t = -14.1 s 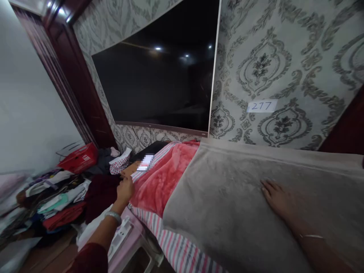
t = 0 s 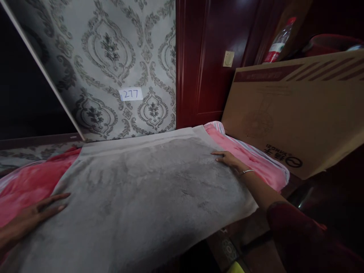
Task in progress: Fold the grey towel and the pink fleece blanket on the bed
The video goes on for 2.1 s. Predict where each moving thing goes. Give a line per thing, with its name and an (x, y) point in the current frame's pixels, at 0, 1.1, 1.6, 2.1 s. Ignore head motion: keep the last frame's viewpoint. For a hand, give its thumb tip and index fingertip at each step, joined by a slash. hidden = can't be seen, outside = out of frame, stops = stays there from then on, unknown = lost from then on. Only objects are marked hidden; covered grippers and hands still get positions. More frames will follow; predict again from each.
grey towel: (149, 190) (165, 188) (163, 191) (160, 191)
left hand: (62, 200)/(65, 196) (61, 208)/(64, 206) (56, 210)/(59, 208) (57, 202)/(57, 203)
right hand: (215, 160)/(210, 154) (216, 162)/(216, 163) (219, 161)/(218, 160) (211, 157)/(211, 154)

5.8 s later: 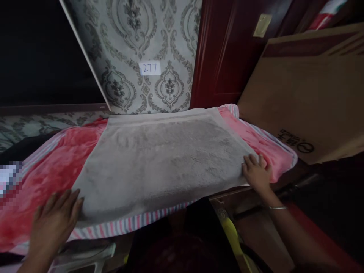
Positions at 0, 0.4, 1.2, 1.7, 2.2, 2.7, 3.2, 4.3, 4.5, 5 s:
grey towel: (165, 158) (165, 158) (171, 143) (167, 153) stops
left hand: (79, 202)/(87, 181) (155, 166)/(155, 156) (153, 166)/(153, 157) (149, 173)/(148, 162) (121, 202)/(116, 185) (110, 205)/(111, 185) (133, 170)/(135, 156) unknown
right hand: (241, 162)/(240, 155) (202, 152)/(200, 144) (240, 141)/(241, 142) (234, 156)/(233, 148) (219, 170)/(220, 152) (226, 178)/(220, 161) (199, 157)/(196, 144) (209, 143)/(210, 137) (172, 141)/(171, 134) (202, 127)/(202, 124)

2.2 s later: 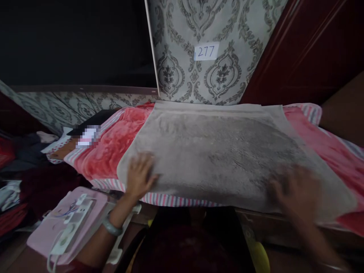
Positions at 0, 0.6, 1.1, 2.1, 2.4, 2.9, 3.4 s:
left hand: (157, 174)/(155, 159) (147, 174)/(151, 158) (170, 151)/(174, 139) unknown
right hand: (271, 182)/(281, 161) (275, 195)/(273, 172) (244, 159)/(243, 143) (259, 146)/(262, 139) (212, 133)/(211, 125) (253, 125)/(254, 120) (253, 118)/(253, 117)

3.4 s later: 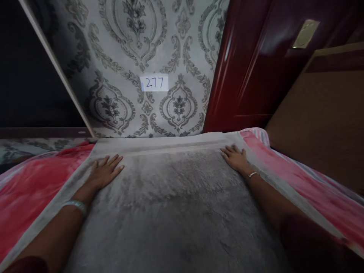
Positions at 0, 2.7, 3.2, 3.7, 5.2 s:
grey towel: (173, 201) (167, 205) (164, 201) (164, 207) (195, 200)
left hand: (123, 166)/(123, 157) (39, 217)/(40, 210) unknown
right hand: (224, 153)/(222, 149) (299, 209)/(292, 202) (293, 195)/(289, 187) (279, 183)/(277, 181) unknown

